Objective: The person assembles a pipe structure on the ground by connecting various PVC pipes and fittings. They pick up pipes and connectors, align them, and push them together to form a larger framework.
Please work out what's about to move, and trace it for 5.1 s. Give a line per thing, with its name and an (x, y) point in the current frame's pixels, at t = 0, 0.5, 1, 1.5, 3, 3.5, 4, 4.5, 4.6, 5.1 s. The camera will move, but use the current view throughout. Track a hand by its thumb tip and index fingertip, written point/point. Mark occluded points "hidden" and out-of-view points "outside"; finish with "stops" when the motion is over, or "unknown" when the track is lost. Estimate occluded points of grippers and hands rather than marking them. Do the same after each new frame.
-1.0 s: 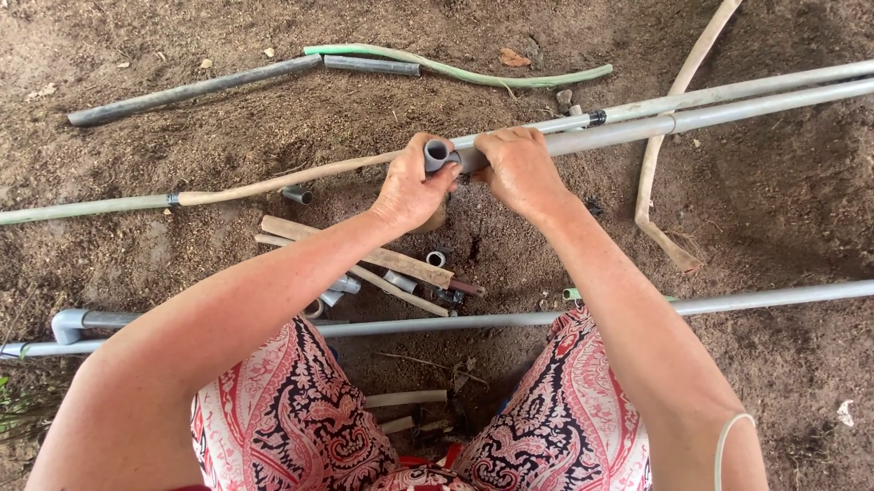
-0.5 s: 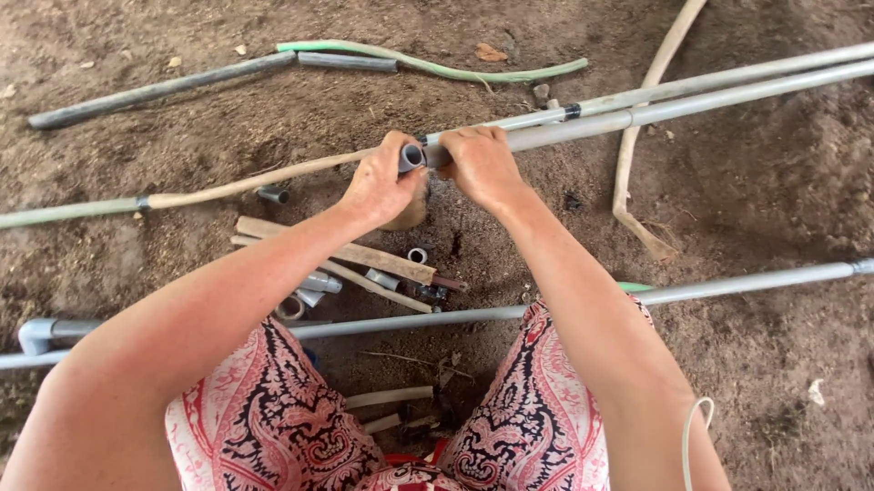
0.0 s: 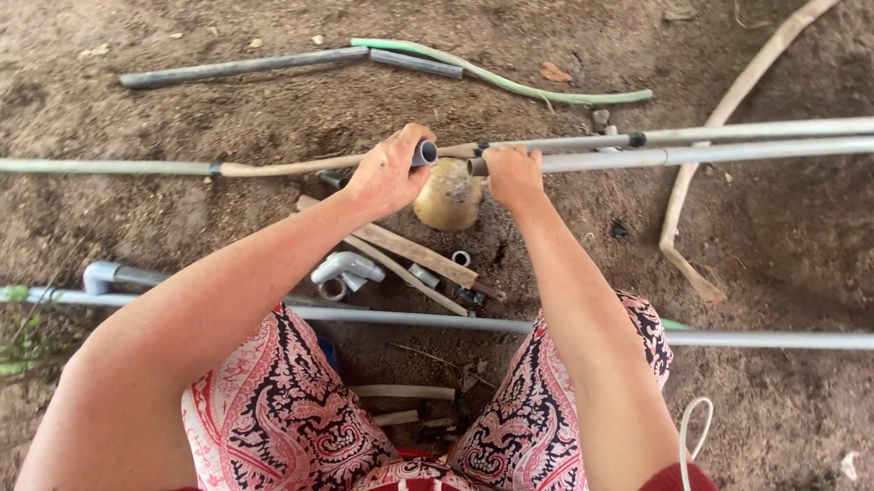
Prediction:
dark gray PVC elbow fitting: (423, 153) (379, 158) (383, 167) (392, 172) (391, 185) (400, 162) (78, 3) (208, 165) (212, 167) (228, 170)
long light gray PVC pipe: (669, 155) (649, 163) (683, 155) (667, 163) outside (594, 96) (313, 92) (278, 180) (276, 183) (264, 185)
left hand: (430, 170)/(430, 143) (389, 183)/(378, 153) (385, 194)/(379, 163) (390, 199)/(386, 171) (392, 206)/(398, 179) (415, 192)/(415, 152) (45, 26)/(97, 9) (193, 156)/(190, 161) (197, 157)/(194, 162) (219, 160)/(218, 165)
right hand: (492, 175)/(488, 169) (488, 181)/(484, 157) (480, 177)/(475, 162) (520, 181)/(514, 165) outside unknown

